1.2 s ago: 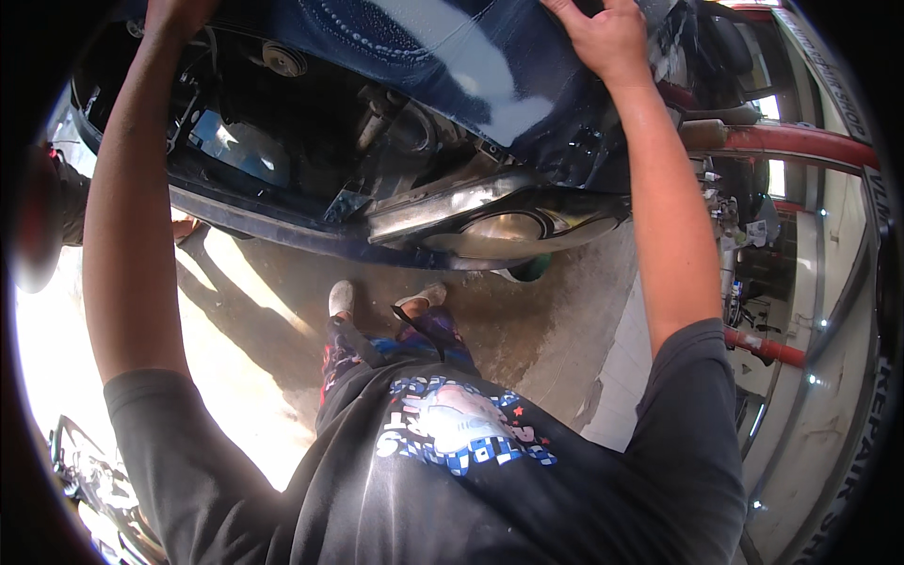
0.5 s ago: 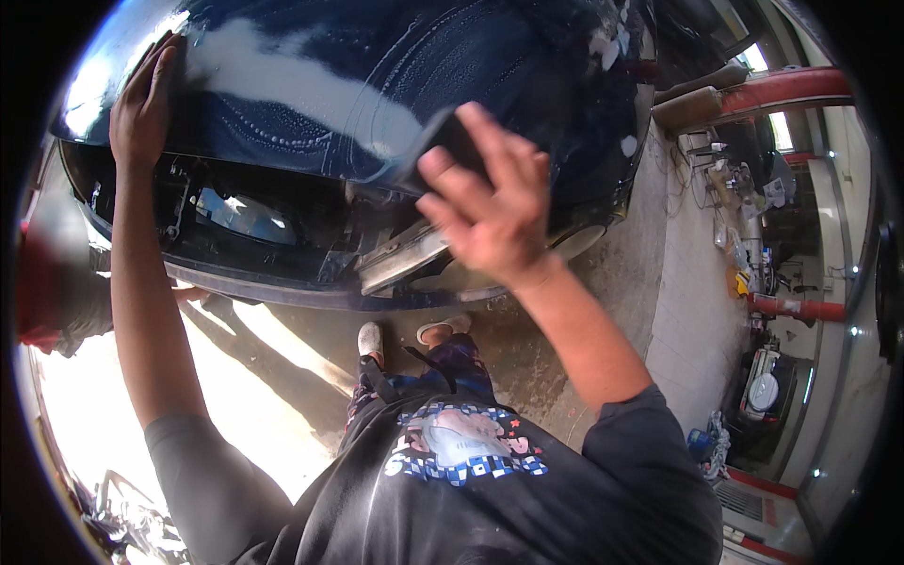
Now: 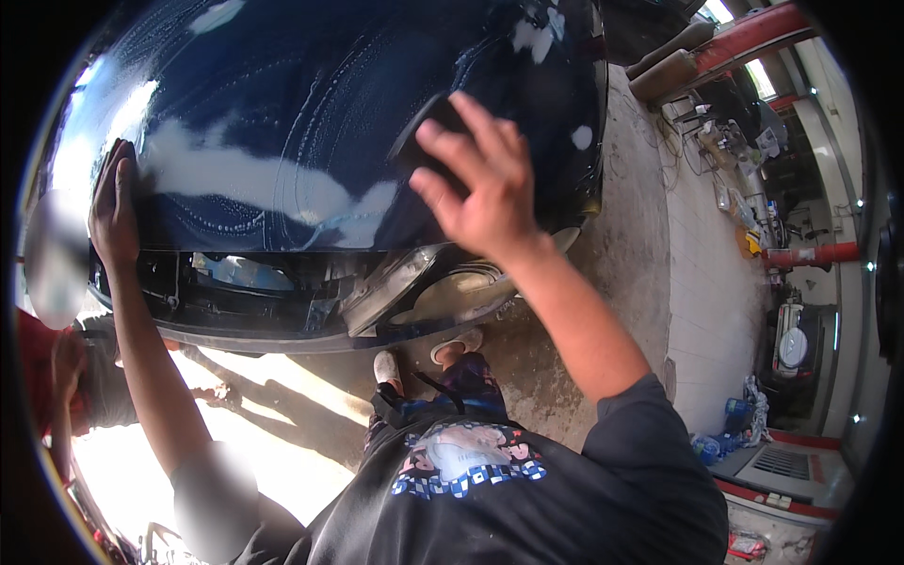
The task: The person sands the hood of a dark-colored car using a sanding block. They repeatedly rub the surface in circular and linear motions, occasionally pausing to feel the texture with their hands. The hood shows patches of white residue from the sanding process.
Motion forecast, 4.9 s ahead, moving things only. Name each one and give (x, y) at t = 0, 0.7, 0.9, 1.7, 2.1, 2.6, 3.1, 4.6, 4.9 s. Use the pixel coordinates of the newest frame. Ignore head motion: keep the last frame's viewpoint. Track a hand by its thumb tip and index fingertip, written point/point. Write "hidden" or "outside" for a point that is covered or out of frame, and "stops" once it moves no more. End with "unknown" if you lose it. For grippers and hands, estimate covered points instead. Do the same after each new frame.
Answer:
black sanding block: (439, 143) (515, 50) (542, 3) (435, 141) (569, 81) (601, 94) (584, 161) (550, 187) (557, 186)
left hand: (119, 164)/(122, 143) (147, 162)/(125, 145) (145, 162)/(125, 148) (145, 159)/(129, 147) (145, 156)/(128, 141) (221, 88)/(210, 56) (416, 59)/(422, 15) stops
right hand: (416, 184)/(425, 145) (504, 71)/(512, 39) (528, 10)/outside (407, 182)/(409, 136) (555, 89)/(568, 67) (583, 104)/(592, 86) (551, 173)/(571, 152) (515, 195)/(535, 169) (536, 184)/(555, 163)

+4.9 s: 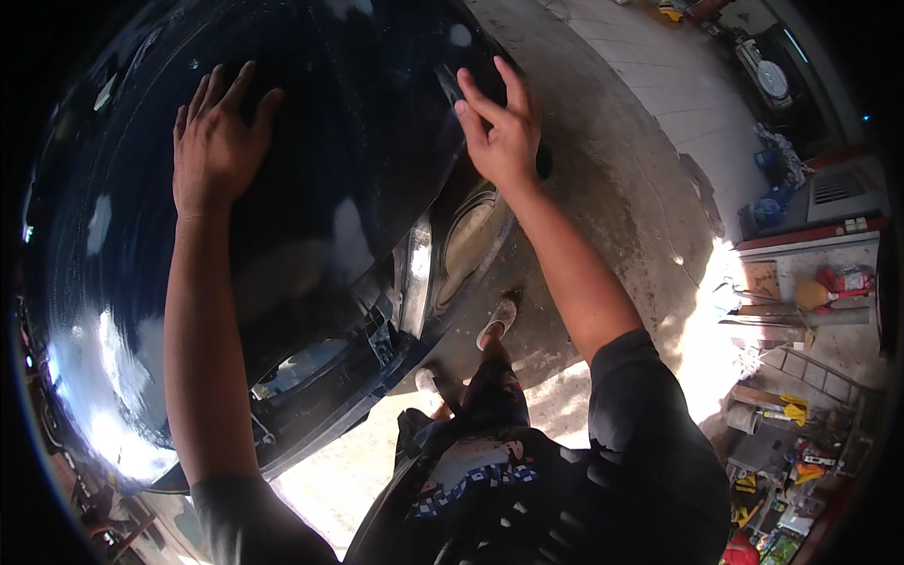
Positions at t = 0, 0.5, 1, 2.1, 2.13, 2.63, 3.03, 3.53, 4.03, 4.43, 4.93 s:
black sanding block: (473, 88) (479, 40) (483, 21) outside outside (413, 69) outside outside outside (426, 21) outside
left hand: (271, 93)/(243, 62) (257, 106)/(232, 74) (232, 126)/(218, 87) (220, 137)/(180, 117) (216, 138)/(174, 124) (169, 179)/(132, 186) (420, 92)/(370, 109) (450, 111)/(423, 152) (448, 80)/(440, 131) (461, 103)/(456, 164) (442, 86)/(424, 133)
right hand: (456, 100)/(455, 71) (470, 57)/(473, 31) (472, 35)/(470, 13) outside outside (437, 71)/(408, 77) outside outside outside (445, 19)/(426, 27) outside

